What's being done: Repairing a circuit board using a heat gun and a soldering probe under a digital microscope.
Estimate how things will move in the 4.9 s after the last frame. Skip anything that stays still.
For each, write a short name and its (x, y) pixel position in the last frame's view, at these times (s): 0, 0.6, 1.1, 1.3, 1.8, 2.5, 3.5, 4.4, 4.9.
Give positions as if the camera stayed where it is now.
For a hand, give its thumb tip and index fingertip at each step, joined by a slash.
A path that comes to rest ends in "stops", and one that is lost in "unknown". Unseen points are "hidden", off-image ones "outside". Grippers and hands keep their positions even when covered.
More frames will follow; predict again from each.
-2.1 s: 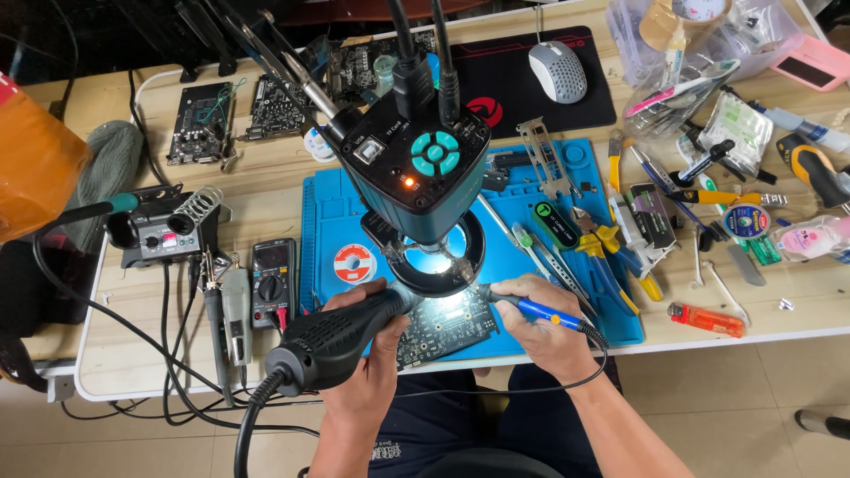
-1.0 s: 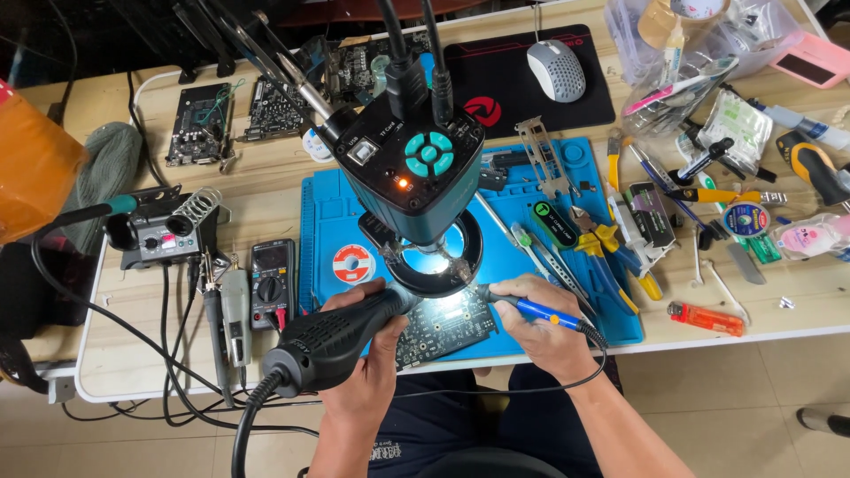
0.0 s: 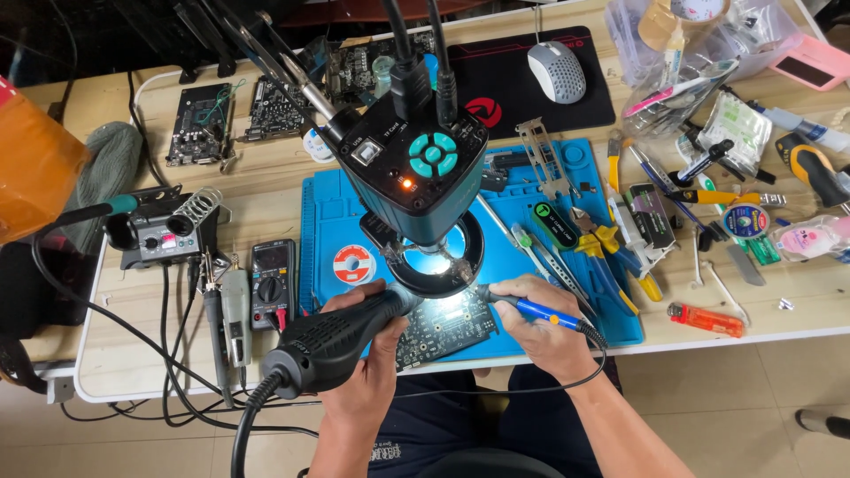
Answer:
black hot air gun: (329, 340) (328, 340) (328, 340) (328, 341) (328, 341) (328, 341) (325, 343) (300, 390) (304, 392)
blue-handled soldering iron: (534, 309) (535, 309) (535, 309) (534, 309) (534, 308) (534, 310) (535, 308) (708, 464) outside
left hand: (397, 326)/(365, 293) (397, 326)/(365, 293) (396, 326)/(364, 293) (396, 326)/(364, 293) (397, 325)/(366, 292) (396, 326)/(365, 293) (393, 326)/(363, 293) (367, 361)/(326, 336) (377, 363)/(337, 336)
right hand: (496, 303)/(493, 292) (497, 302)/(492, 291) (497, 303)/(492, 291) (496, 303)/(493, 292) (497, 303)/(493, 292) (498, 304)/(493, 293) (498, 304)/(494, 290) (692, 448)/(693, 423) (698, 473)/(698, 467)

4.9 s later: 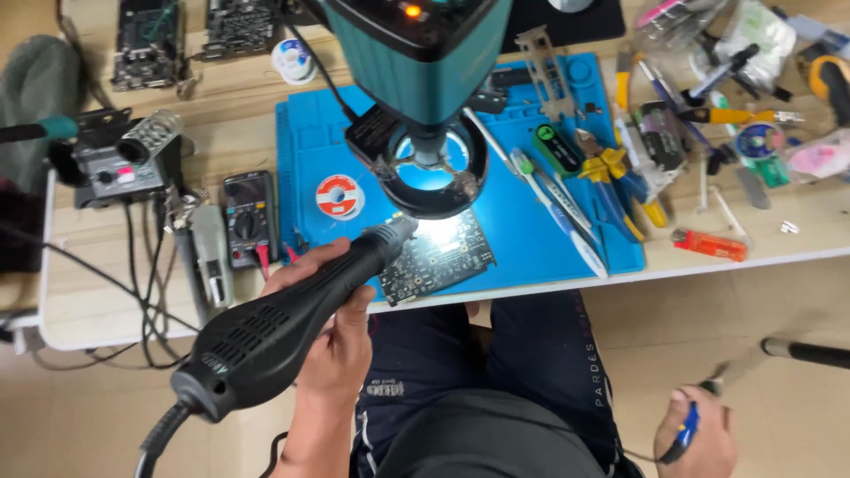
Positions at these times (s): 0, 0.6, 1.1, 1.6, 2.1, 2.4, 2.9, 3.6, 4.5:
black hot air gun: (283, 325) (291, 314) (313, 304) (323, 294) (324, 282) (325, 281) (317, 288) stops
blue-handled soldering iron: (692, 416) (693, 392) (541, 265) (537, 229) (535, 234) stops
left hand: (363, 294)/(317, 265) (370, 281)/(325, 253) (385, 276)/(341, 249) (398, 260)/(359, 239) (388, 264)/(348, 228) (389, 263)/(348, 227) (384, 267)/(344, 234) stops
right hand: (680, 395)/(679, 389) (680, 371)/(687, 361) (521, 268)/(530, 243) (507, 220)/(508, 214) (504, 227)/(500, 219) stops

